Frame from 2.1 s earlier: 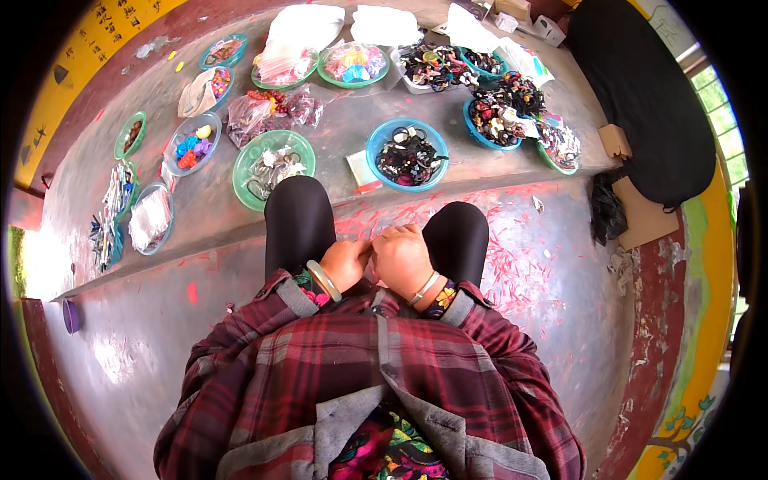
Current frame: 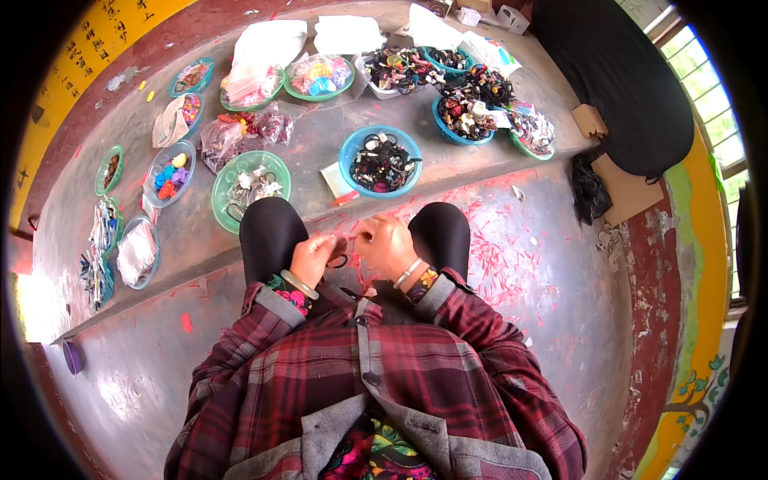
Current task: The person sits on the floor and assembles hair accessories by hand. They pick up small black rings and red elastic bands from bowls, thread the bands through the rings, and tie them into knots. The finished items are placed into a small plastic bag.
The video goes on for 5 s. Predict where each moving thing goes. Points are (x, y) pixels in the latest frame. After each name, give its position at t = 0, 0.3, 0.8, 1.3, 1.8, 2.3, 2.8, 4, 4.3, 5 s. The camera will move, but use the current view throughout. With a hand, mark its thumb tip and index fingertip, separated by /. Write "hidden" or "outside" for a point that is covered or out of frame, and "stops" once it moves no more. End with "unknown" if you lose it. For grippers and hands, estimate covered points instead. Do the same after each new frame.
black hair tie in a small clear bag: (337, 257) (323, 238) (329, 243) (330, 243) (344, 252) (349, 259) (355, 261) (346, 254) (350, 259) (345, 260)
left hand: (331, 239)/(341, 240) (303, 222)/(314, 220) (306, 225)/(318, 224) (307, 225)/(319, 224) (320, 228)/(334, 229) (337, 240)/(343, 236) (337, 238)/(346, 236) (335, 236)/(342, 234) (343, 243)/(350, 243) (331, 241)/(341, 241)
right hand: (365, 233)/(367, 234) (389, 217)/(392, 219) (378, 244)/(374, 238) (373, 228)/(373, 222) (358, 237)/(355, 230) (356, 240)/(354, 239) (362, 238)/(353, 235) (363, 228)/(358, 219) (354, 242)/(355, 242) (357, 242)/(360, 243)

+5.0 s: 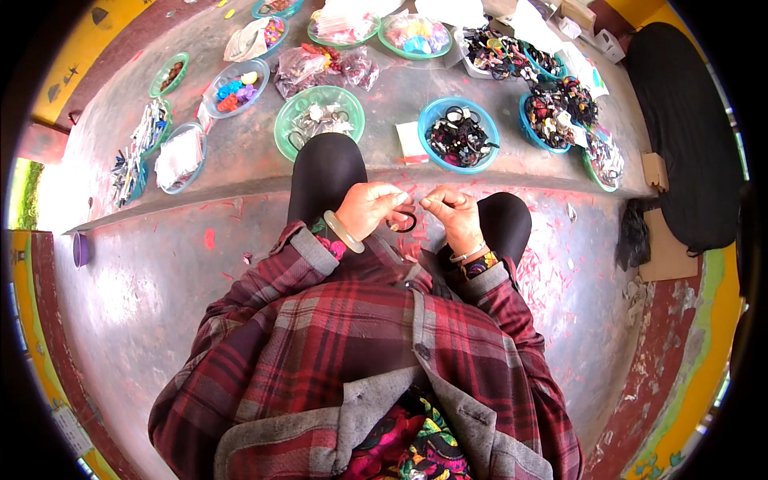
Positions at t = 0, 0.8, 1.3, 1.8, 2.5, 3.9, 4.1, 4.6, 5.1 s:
black hair tie in a small clear bag: (403, 220) (297, 143) (308, 139) stops
stack of small clear plastic bags: (412, 142) (412, 142) (412, 142) (412, 142) (412, 142) (368, 144) (365, 148) (372, 152) (394, 156)
small clear bag with red seal strip: hidden hidden hidden hidden hidden (410, 153) (410, 149) (405, 136) (445, 133)
left hand: (400, 196)/(409, 199) (277, 130)/(281, 126) (270, 138)/(273, 138) (358, 121)/(370, 126) (385, 162)/(391, 170) (366, 147)/(373, 145) (359, 144)/(366, 142) (360, 146)/(366, 146) (386, 149)/(387, 147)
right hand: (425, 205)/(427, 207) (449, 188)/(447, 194) (444, 193)/(443, 198) (411, 200)/(414, 198) (417, 175)/(418, 164) (411, 167)/(406, 160) (410, 164)/(408, 160) (421, 141)/(421, 137) (476, 147)/(471, 141)

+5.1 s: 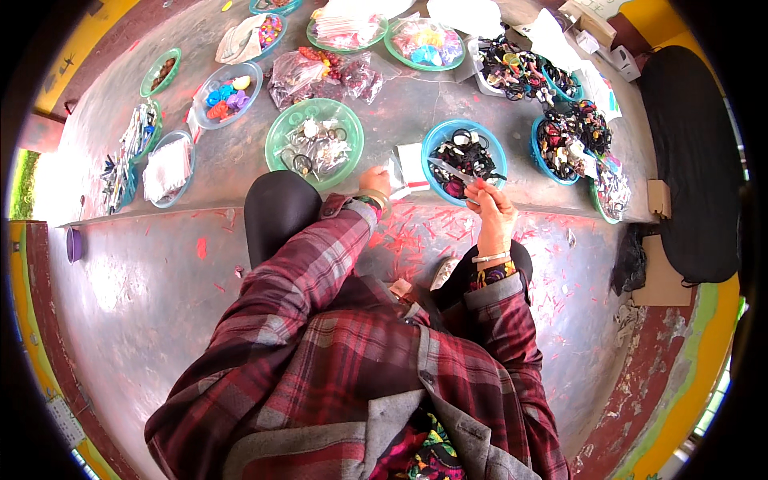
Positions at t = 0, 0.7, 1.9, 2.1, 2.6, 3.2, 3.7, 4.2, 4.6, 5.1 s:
stack of small clear plastic bags: (394, 175) (412, 168) (414, 176) stops
small clear bag with red seal strip: (451, 170) (454, 176) (418, 227) (412, 217) (421, 214) (419, 210) (416, 213) (409, 208) stops
left hand: (385, 170)/(386, 168) (398, 157)/(388, 145) (410, 241)/(408, 235) (403, 215)/(401, 215) (412, 231)/(412, 230) (412, 230)/(409, 232) (404, 215)/(408, 210) (410, 221)/(422, 216) (401, 208)/(416, 212) (388, 194)/(399, 195)
right hand: (484, 189)/(478, 181) (481, 190)/(476, 181) (431, 235)/(426, 234) (421, 243)/(415, 239) (422, 237)/(416, 238) (421, 236)/(417, 237) (431, 233)/(430, 222) (424, 242)/(421, 225) stops

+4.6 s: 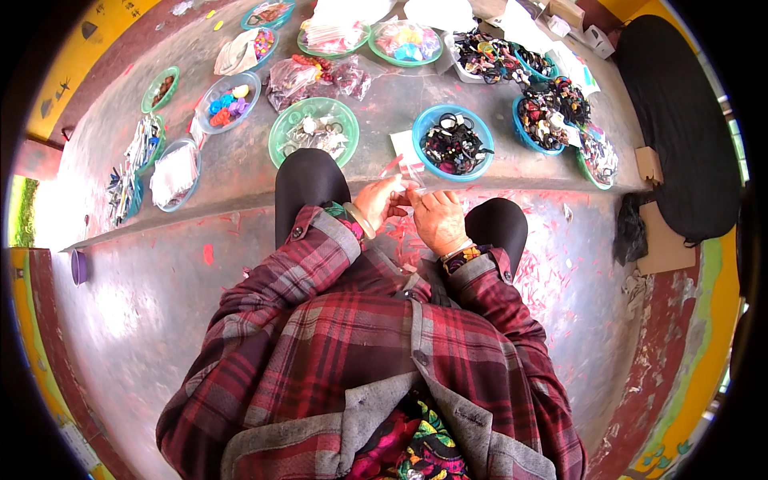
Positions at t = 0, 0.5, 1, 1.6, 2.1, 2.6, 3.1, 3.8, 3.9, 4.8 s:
small clear bag with red seal strip: (402, 174) (400, 179) (396, 182) (400, 179) (415, 172) (416, 177) stops
left hand: (398, 179)/(413, 182) (385, 168)/(395, 169) (388, 169)/(394, 169) (385, 168)/(389, 166) (409, 186)/(413, 187) (408, 193)/(410, 194) (411, 196)/(409, 198) (412, 198)/(409, 198) (411, 196)/(407, 197) (408, 191)/(411, 192)
right hand: (419, 209)/(414, 195) (420, 211)/(413, 194) (420, 212)/(413, 194) (422, 206)/(416, 192) (433, 193)/(427, 190) (422, 201)/(415, 200) (422, 200)/(416, 202) (423, 202)/(422, 202) stops

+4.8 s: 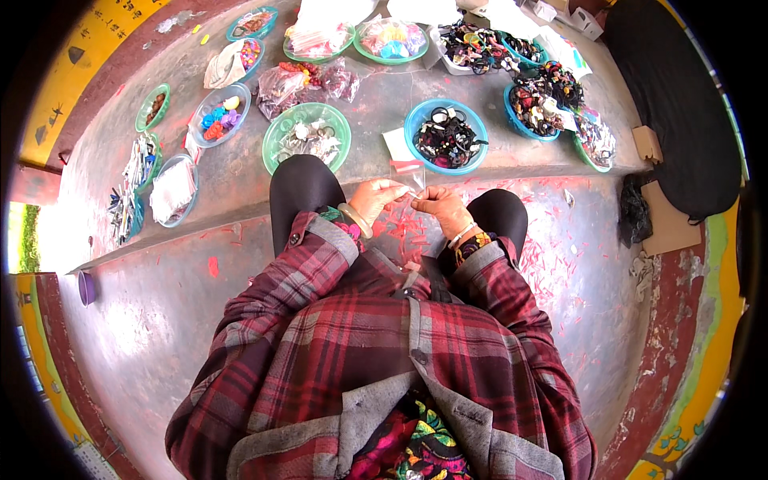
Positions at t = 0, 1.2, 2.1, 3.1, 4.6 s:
right hand: (415, 204)/(416, 203) (418, 197)/(413, 198) (420, 195)/(420, 198) (423, 190)/(426, 196) (424, 188)/(422, 191)

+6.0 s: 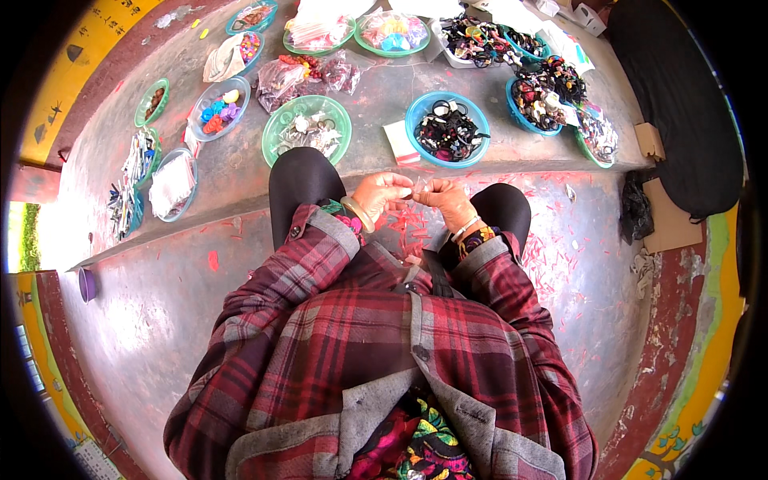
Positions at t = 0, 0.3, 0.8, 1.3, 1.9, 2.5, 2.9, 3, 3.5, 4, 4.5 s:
left hand: (405, 188)/(408, 185) (405, 184)/(410, 184) (405, 185)/(406, 188) (406, 185)/(405, 188) (405, 184)/(404, 186) (410, 190)/(408, 192) (399, 184)/(394, 180) (399, 186)/(395, 182) (412, 209)/(407, 194) (410, 199)/(408, 177) (403, 180)/(408, 180)
right hand: (419, 195)/(421, 197) (418, 196)/(420, 198) (415, 197)/(417, 200) (416, 199)/(414, 200) (426, 185)/(425, 167) (421, 194)/(415, 188) (412, 188)/(408, 188) (410, 186)/(403, 189) (420, 182)/(411, 185) (425, 203)/(418, 200) (418, 194)/(415, 196)

